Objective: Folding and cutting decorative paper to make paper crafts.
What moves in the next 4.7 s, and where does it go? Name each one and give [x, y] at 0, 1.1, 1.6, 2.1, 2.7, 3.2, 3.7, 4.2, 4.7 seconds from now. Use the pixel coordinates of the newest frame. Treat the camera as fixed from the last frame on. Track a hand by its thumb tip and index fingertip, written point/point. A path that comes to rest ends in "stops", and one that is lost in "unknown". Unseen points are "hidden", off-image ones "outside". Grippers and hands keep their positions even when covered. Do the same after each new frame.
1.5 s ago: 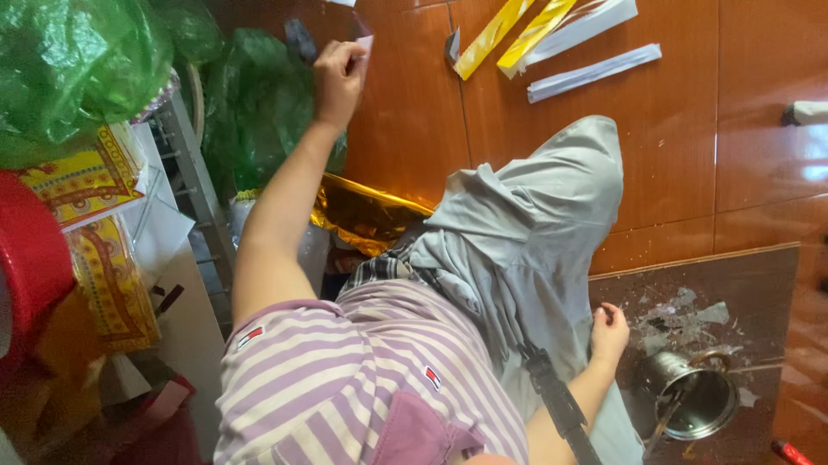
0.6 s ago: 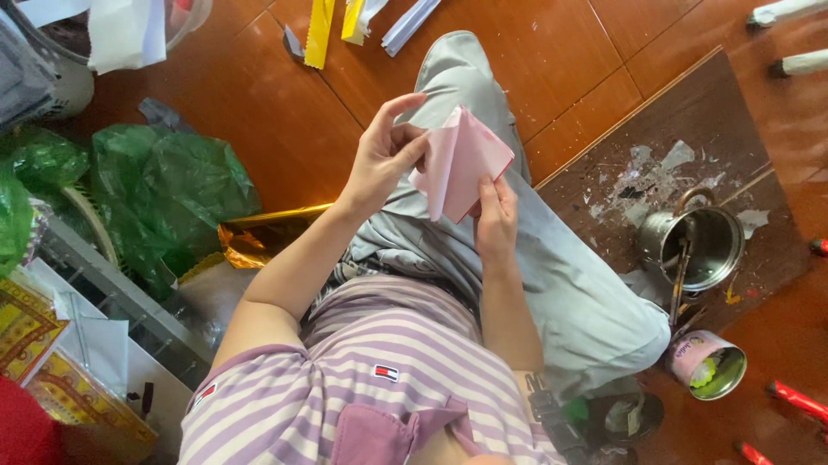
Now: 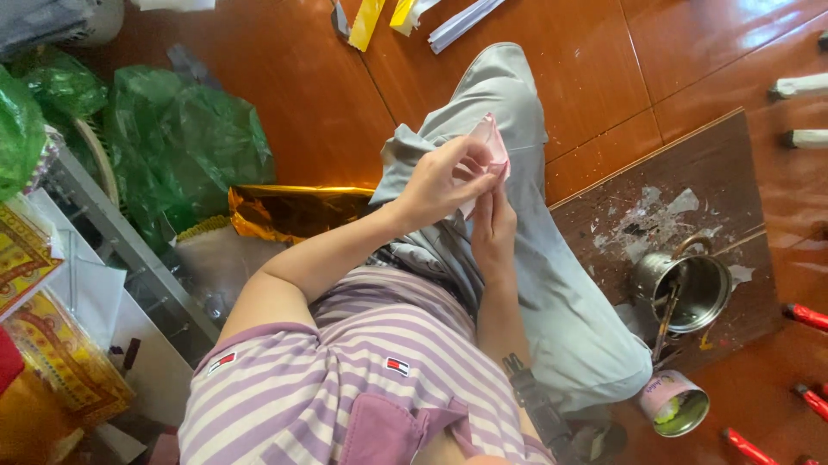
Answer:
folded pink paper: [486, 152] [476, 167] [480, 167] [545, 223] [542, 252] [539, 251] [557, 234] [556, 198] [217, 18]
left hand: [493, 181]/[488, 154] [480, 174]/[479, 175] [495, 183]/[486, 177] [556, 223]/[552, 228] [550, 232]/[543, 240] [550, 237]/[546, 234] [545, 220]/[548, 230] [524, 204]/[544, 188] [206, 44]/[190, 16]
right hand: [486, 190]/[486, 167] [490, 189]/[474, 183] [491, 190]/[476, 186] [546, 240]/[538, 236] [560, 264]/[535, 251] [556, 265]/[530, 258] [572, 255]/[553, 244] [570, 209]/[574, 192] [568, 194]/[564, 185]

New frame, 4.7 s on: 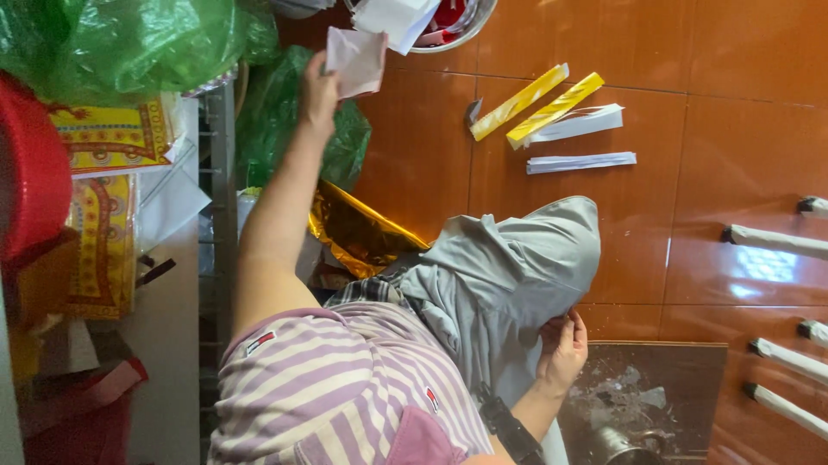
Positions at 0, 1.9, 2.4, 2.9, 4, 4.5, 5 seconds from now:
green plastic bag: [300, 127] [300, 127] [300, 127] [300, 127] [356, 134] [483, 211] [709, 345]
right hand: [572, 319]/[570, 310] [575, 322]/[576, 313] [577, 321]/[578, 311] [578, 315]/[580, 305] [561, 298]/[562, 290] [574, 297]/[574, 286] [598, 335]/[627, 332]

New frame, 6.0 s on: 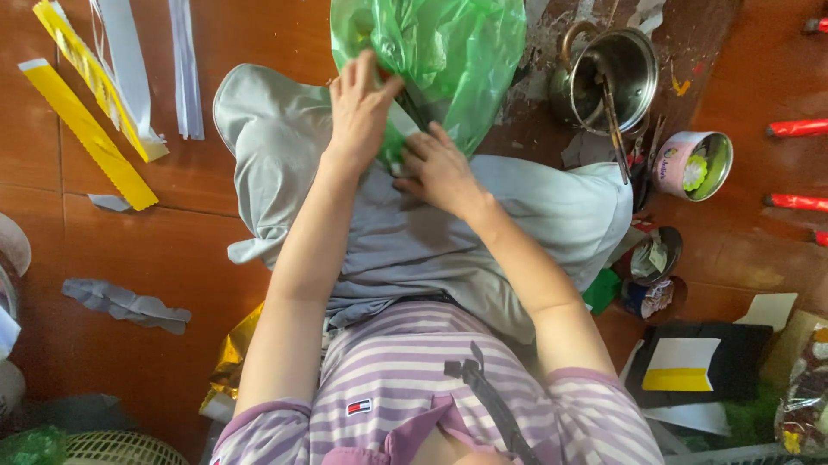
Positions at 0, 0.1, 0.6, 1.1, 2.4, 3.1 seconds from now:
green plastic bag: [433, 65] [433, 66] [434, 85] [433, 77] [448, 81] [468, 101]
stack of grey-white paper sheets: hidden hidden [446, 60] [446, 60] [471, 70] [470, 106]
left hand: [381, 101]/[394, 85] [382, 119]/[390, 116] [380, 133]/[386, 131] [372, 123]/[376, 117] [397, 151]/[417, 151] [383, 142]/[392, 146]
right hand: [402, 175]/[406, 147] [398, 170]/[401, 157] [487, 14]/outside [421, 111]/[428, 55] [410, 69]/[417, 35] [549, 55]/[547, 46]

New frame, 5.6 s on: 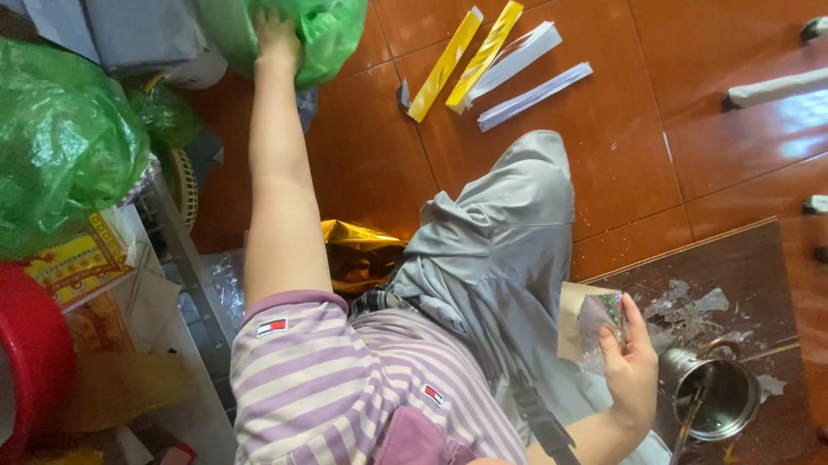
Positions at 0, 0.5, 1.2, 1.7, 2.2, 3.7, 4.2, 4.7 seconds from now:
green plastic bag: [287, 36] [313, 31] stops
silver holographic paper with tan backing: [591, 328] [600, 304] [614, 308] [604, 314] [602, 326] [632, 291] [592, 322] [597, 313]
left hand: [287, 26]/[290, 13] [492, 114]/[526, 79] [624, 269]/[626, 265] [600, 301]/[600, 299] [607, 300]/[625, 305] [635, 276]/[624, 282] [595, 310]/[594, 306] [602, 301]/[596, 294]
right hand: [600, 328]/[622, 296] [641, 310]/[640, 288] [638, 340]/[636, 308] [641, 326]/[629, 314] [620, 330]/[632, 328] [599, 300]/[581, 306] [606, 320]/[624, 312] [613, 324]/[598, 313]

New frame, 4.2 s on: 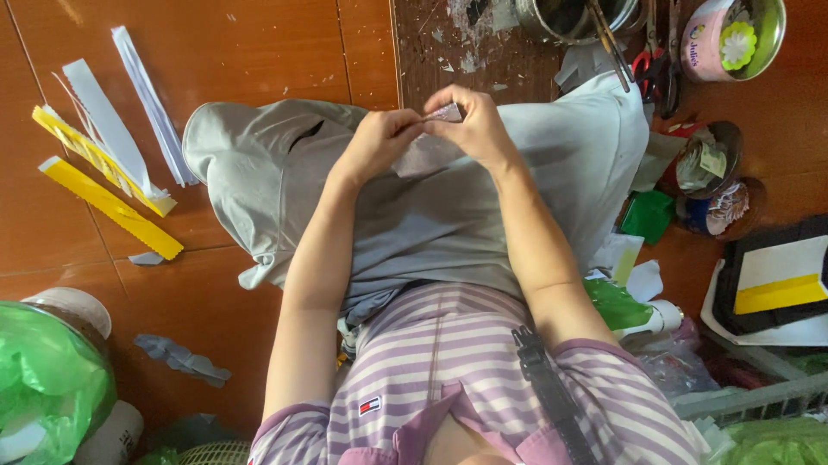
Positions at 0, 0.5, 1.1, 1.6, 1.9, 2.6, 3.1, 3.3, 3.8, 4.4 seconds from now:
silver holographic paper with tan backing: [430, 139] [428, 124] [433, 112] [439, 136] [435, 148] [434, 122] [435, 123] [440, 112] [434, 122] [512, 79]
left hand: [421, 127]/[421, 123] [410, 119]/[405, 119] [408, 114]/[410, 108] [391, 154]/[409, 149] [442, 151]/[448, 154] [428, 121]/[436, 133] [424, 114]/[435, 133] [428, 120]/[431, 140] [429, 121]/[439, 143] [429, 133]/[429, 157]
right hand: [421, 131]/[422, 103] [444, 110]/[436, 116] [459, 98]/[451, 102] [475, 117]/[460, 121] [471, 135]/[443, 140] [439, 103]/[445, 114] [428, 111]/[427, 112] [419, 109]/[429, 111] [482, 58]/[479, 63] [530, 53]/[522, 48]

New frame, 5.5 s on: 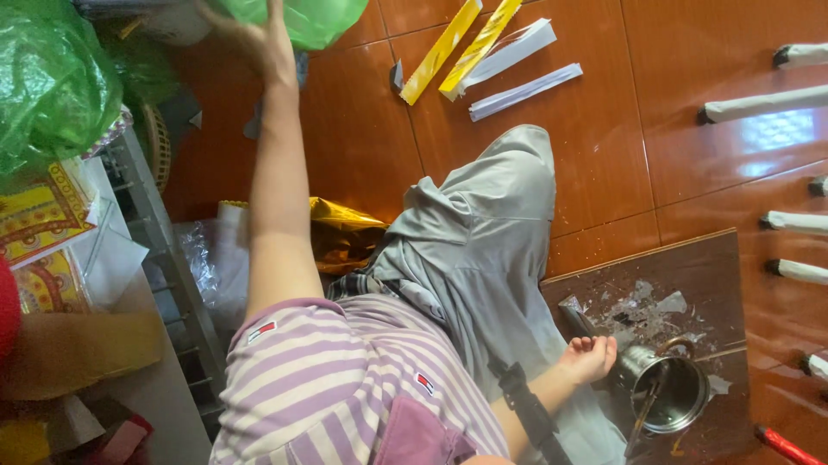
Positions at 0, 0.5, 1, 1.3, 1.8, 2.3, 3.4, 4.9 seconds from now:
green plastic bag: [295, 19] [461, 95] [779, 240] [653, 281] [610, 264] [602, 268] [604, 277] [559, 263]
stack of grey-white paper sheets: hidden hidden hidden [681, 279] [681, 279] [681, 279] [693, 301] [692, 277]
right hand: [603, 336]/[616, 337] [613, 326]/[617, 321] [617, 339]/[619, 334] [629, 325]/[641, 316] [600, 312]/[605, 314] [631, 283]/[623, 278] [629, 312]/[643, 305] [596, 288]/[592, 285]

